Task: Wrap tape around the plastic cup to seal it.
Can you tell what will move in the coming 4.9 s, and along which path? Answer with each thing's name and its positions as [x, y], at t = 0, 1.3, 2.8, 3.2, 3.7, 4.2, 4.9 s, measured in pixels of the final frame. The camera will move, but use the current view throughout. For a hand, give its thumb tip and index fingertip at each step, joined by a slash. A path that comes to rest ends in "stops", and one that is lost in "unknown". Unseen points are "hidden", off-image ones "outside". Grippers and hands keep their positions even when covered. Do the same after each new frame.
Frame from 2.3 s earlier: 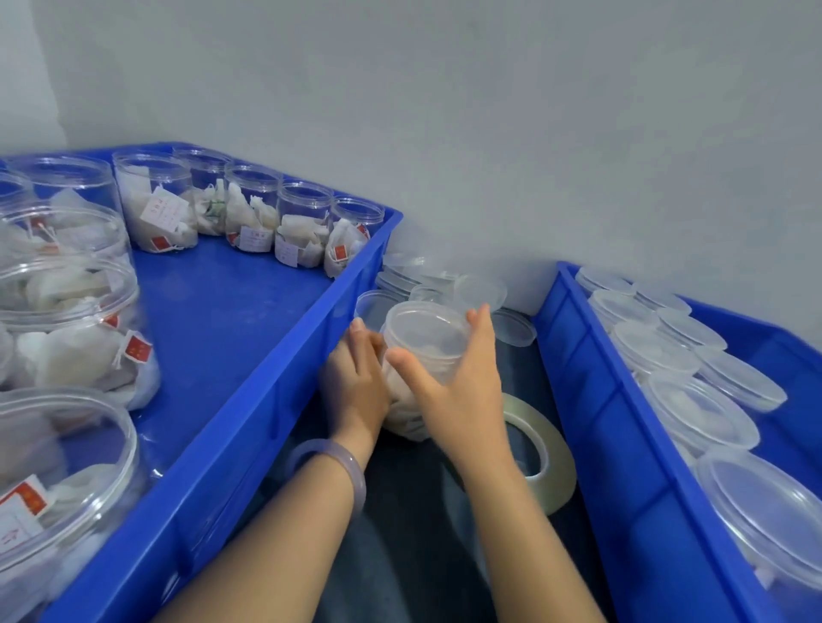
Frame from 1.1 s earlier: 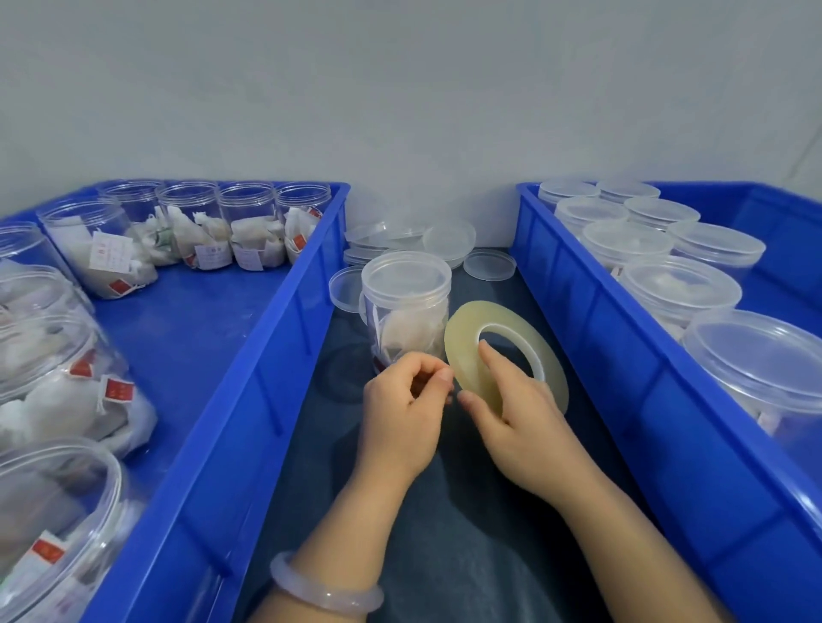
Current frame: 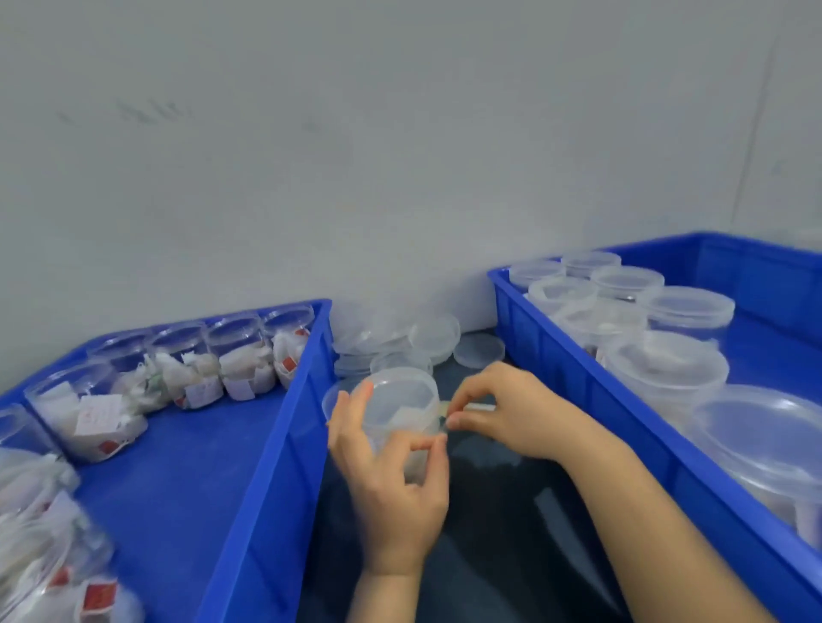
clear plastic cup of tea bags: [401, 424] [395, 438] [420, 470] [420, 467] [428, 479] [416, 478] [416, 480]
roll of clear tape: [465, 411] [464, 409] [477, 407] [514, 436] [535, 436] [524, 450] [534, 460]
left hand: [438, 431]/[432, 447] [406, 430]/[391, 397] [409, 432]/[392, 413] [393, 424]/[367, 394] [409, 411]/[407, 424] [385, 407]/[372, 392] [371, 401]/[402, 406]
right hand: [439, 422]/[446, 425] [421, 405]/[436, 357] [426, 427]/[422, 383] [415, 410]/[423, 383] [445, 437]/[441, 390] [409, 429]/[425, 393] [425, 448]/[424, 406]

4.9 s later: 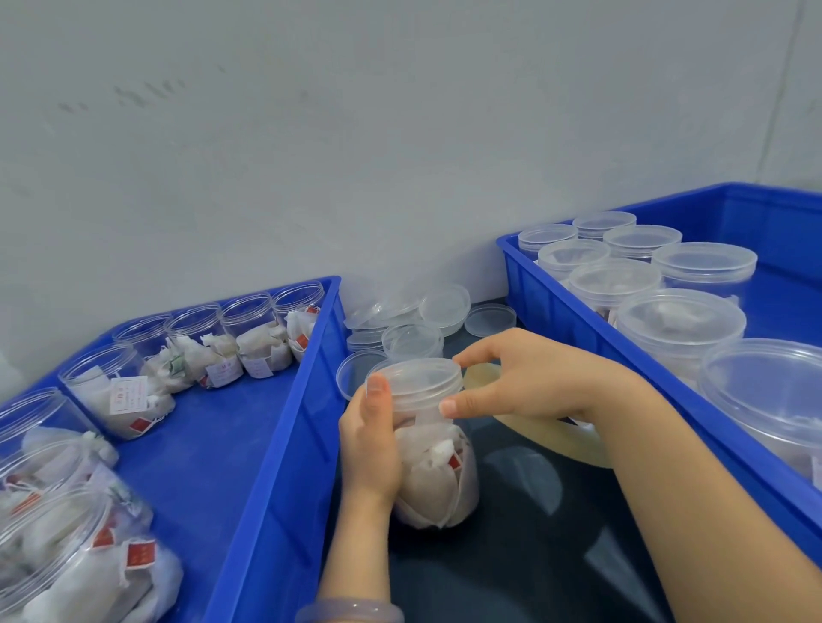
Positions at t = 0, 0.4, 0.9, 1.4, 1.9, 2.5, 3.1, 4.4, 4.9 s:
clear plastic cup of tea bags: [426, 443] [423, 436] [417, 438] [417, 442] [414, 441] [411, 434] [411, 439] [419, 451] [419, 425]
roll of clear tape: [539, 417] [526, 424] [510, 431] [526, 420] [524, 424] [518, 428] [516, 425] [534, 423] [548, 445]
left hand: [378, 368]/[411, 374] [377, 369]/[362, 347] [364, 367]/[385, 385] [376, 365]/[381, 360] [367, 381]/[369, 361] [377, 366]/[354, 354] [353, 382]/[381, 380] [452, 416]/[442, 373] [462, 412]/[432, 348]
right hand: [432, 411]/[432, 372] [410, 397]/[435, 358] [427, 436]/[418, 372] [416, 411]/[418, 369] [429, 449]/[427, 362] [411, 434]/[407, 382] [420, 436]/[404, 376] [447, 433]/[475, 361] [463, 510]/[477, 436]

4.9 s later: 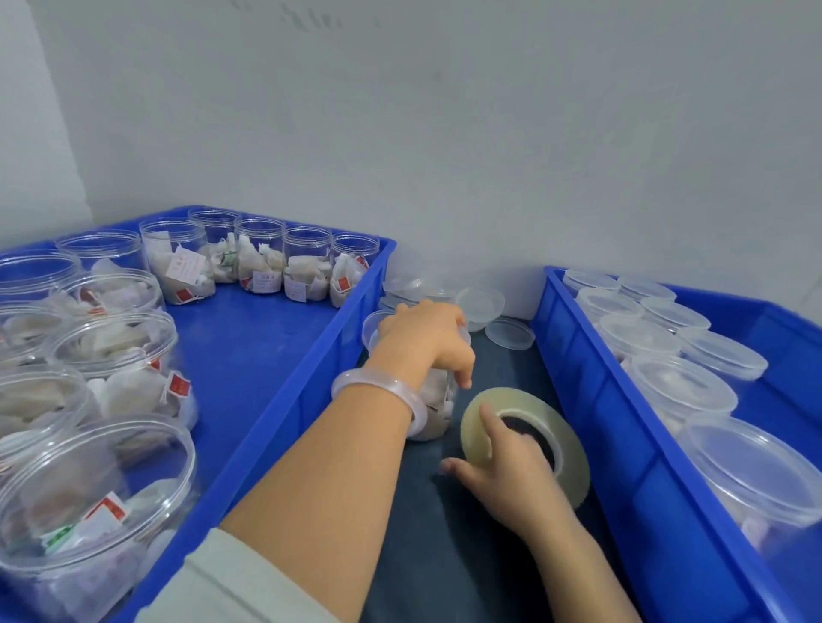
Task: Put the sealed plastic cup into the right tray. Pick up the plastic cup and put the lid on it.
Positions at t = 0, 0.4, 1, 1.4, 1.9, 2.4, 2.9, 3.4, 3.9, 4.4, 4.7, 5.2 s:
clear plastic cup of tea bags: [428, 385] [430, 377] [431, 374] [429, 375] [430, 377] [430, 385] [422, 389] [762, 202] [754, 423] hidden hidden hidden
left hand: [470, 387]/[462, 328] [411, 305]/[413, 304] [401, 316]/[408, 304] [404, 315]/[410, 303] [420, 314]/[429, 313] [411, 323]/[435, 320] [411, 321]/[426, 312] [736, 120]/[738, 94] [758, 380]/[741, 382] [538, 266]/[540, 241] [342, 280]/[347, 254] [333, 277]/[331, 226]
right hand: [440, 463]/[471, 414] [450, 369]/[457, 335] [468, 375]/[470, 384] [465, 359]/[461, 360] [470, 304]/[455, 320] [461, 337]/[452, 311] [451, 331]/[435, 318] outside [786, 392]/[762, 367] [544, 262]/[533, 239] [353, 264]/[348, 252] [335, 275]/[341, 239]

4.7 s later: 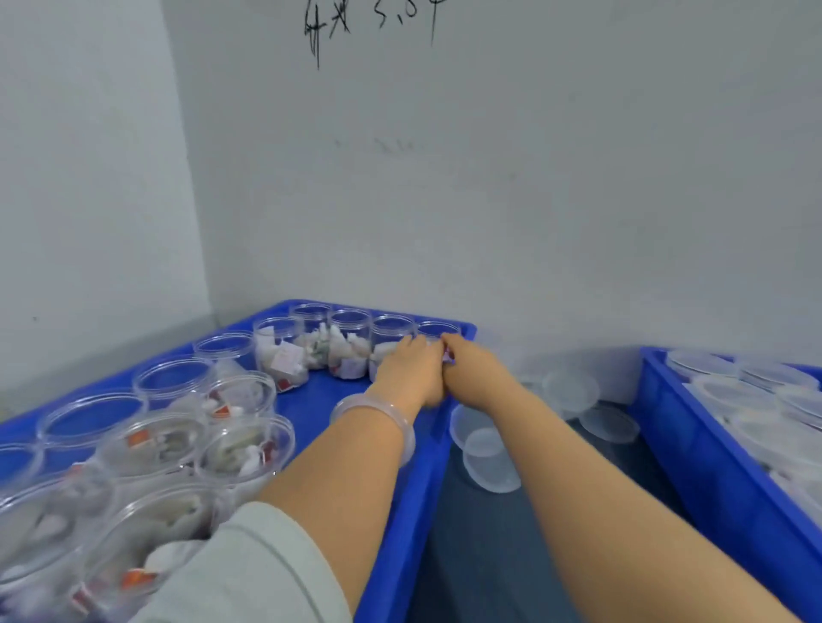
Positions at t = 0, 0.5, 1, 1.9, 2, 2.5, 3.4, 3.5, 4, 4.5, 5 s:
clear plastic cup of tea bags: [438, 334] [438, 349] [423, 374] [435, 345] [490, 371] [538, 498] [539, 493] [533, 492] [531, 493] [535, 498] [534, 491]
clear plastic cup of tea bags: [390, 342] [391, 339] [383, 379] [319, 451] [320, 453] [321, 444] stops
clear round plastic lid: hidden hidden hidden hidden hidden hidden [544, 434] [530, 428] [523, 432] [528, 438] [531, 440]
left hand: [435, 375]/[436, 348] [419, 366]/[415, 316] [384, 354]/[378, 355] [329, 429]/[337, 410] [348, 419]/[344, 401] [510, 398]/[509, 404] [519, 443]/[517, 429] [491, 432]/[516, 433] [475, 437]/[516, 454] [481, 436]/[528, 446] [488, 442]/[523, 437]
right hand: [446, 361]/[439, 347] [421, 364]/[425, 328] [432, 356]/[428, 360] [441, 313]/[453, 310] [490, 338]/[503, 337] [596, 422]/[576, 411] [530, 440]/[527, 375] [490, 451]/[500, 374] [487, 448]/[479, 410] [484, 446]/[492, 407] [490, 453]/[511, 416]

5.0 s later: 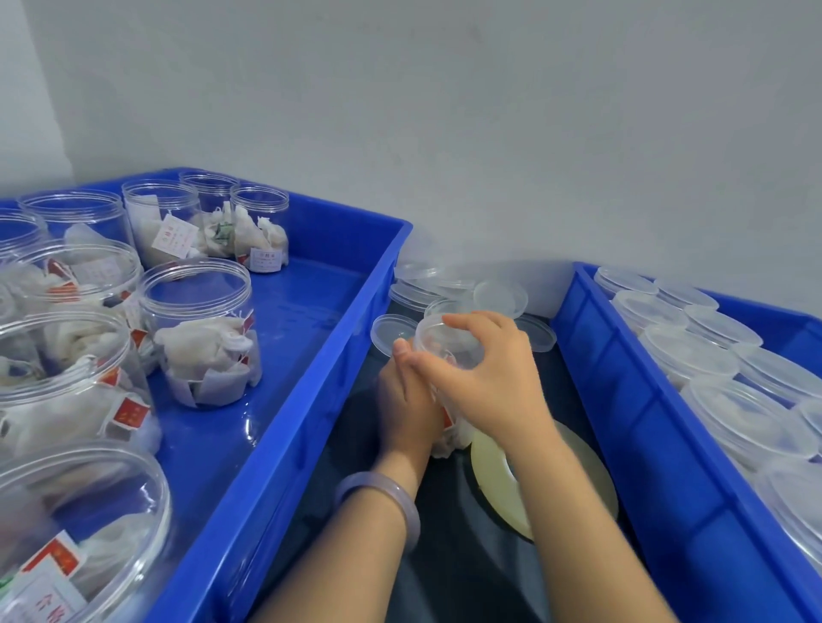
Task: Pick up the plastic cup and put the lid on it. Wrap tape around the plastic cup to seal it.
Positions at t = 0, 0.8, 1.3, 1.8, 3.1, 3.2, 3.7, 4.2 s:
roll of clear tape: [543, 477] [543, 477] [551, 473] [559, 455] [534, 385] [528, 387] [527, 361] [521, 352]
clear plastic cup of tea bags: [448, 392] [450, 398] [434, 362] [433, 357] [433, 357] [433, 357] [438, 349] [444, 366]
clear round plastic lid: [452, 339] [458, 345] [442, 318] [442, 318] [442, 318] [442, 318] [442, 317] [452, 323]
left hand: [407, 341]/[445, 337] [406, 343]/[444, 356] [402, 345]/[393, 353] [496, 449]/[495, 399] [465, 399]/[475, 404] [461, 396]/[470, 402] [508, 400]/[458, 301] [497, 384]/[460, 328]
right hand: [404, 350]/[434, 314] [412, 358]/[449, 296] [466, 482]/[520, 438] [501, 455]/[510, 423] [490, 403]/[488, 393] [488, 405]/[485, 408] [480, 370]/[479, 369] [473, 356]/[484, 362]

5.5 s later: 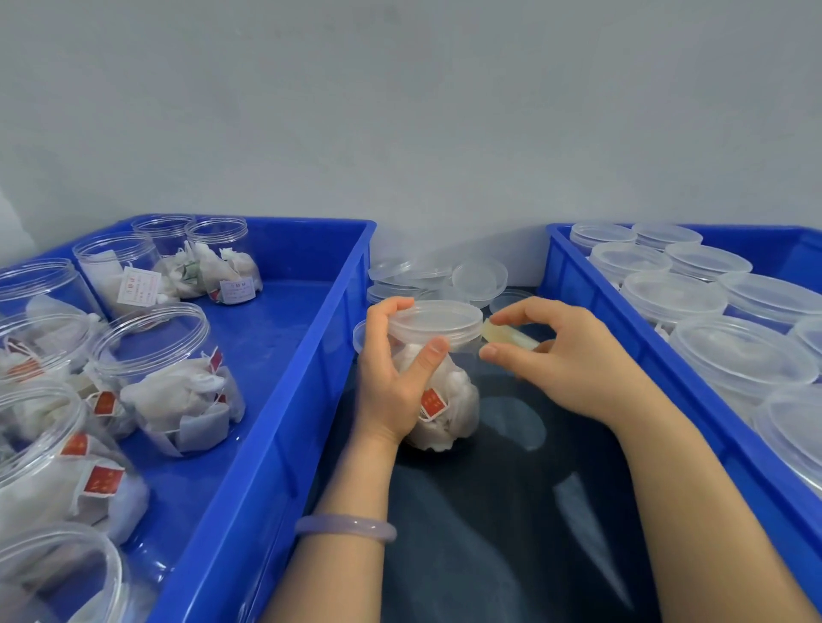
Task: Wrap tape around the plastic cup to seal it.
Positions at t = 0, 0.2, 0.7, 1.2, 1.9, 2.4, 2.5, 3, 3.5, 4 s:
roll of clear tape: [516, 342] [525, 338] [567, 388] [576, 397] [554, 418] [521, 421] [530, 425] [572, 407] [523, 412] [538, 424]
clear plastic cup of tea bags: [434, 379] [435, 381] [434, 389] [447, 403] [444, 419] [442, 405] [442, 407] [457, 404] [426, 405] [423, 405]
clear round plastic lid: [434, 319] [439, 317] [438, 320] [458, 327] [446, 342] [438, 337] [438, 340] [456, 334] [439, 347] [433, 351]
left hand: [445, 334]/[419, 302] [443, 331]/[426, 301] [455, 337]/[434, 296] [475, 349]/[450, 282] [471, 370]/[448, 296] [480, 388]/[446, 294] [473, 381]/[441, 292] [498, 376]/[469, 295] [487, 396]/[456, 322] [472, 398]/[465, 315]
right hand: [476, 350]/[486, 327] [477, 340]/[484, 305] [478, 359]/[474, 311] [488, 366]/[481, 318] [480, 381]/[460, 337] [460, 417]/[448, 335] [464, 419]/[448, 341] [481, 357]/[481, 317] [462, 418]/[443, 326] [474, 406]/[455, 344]

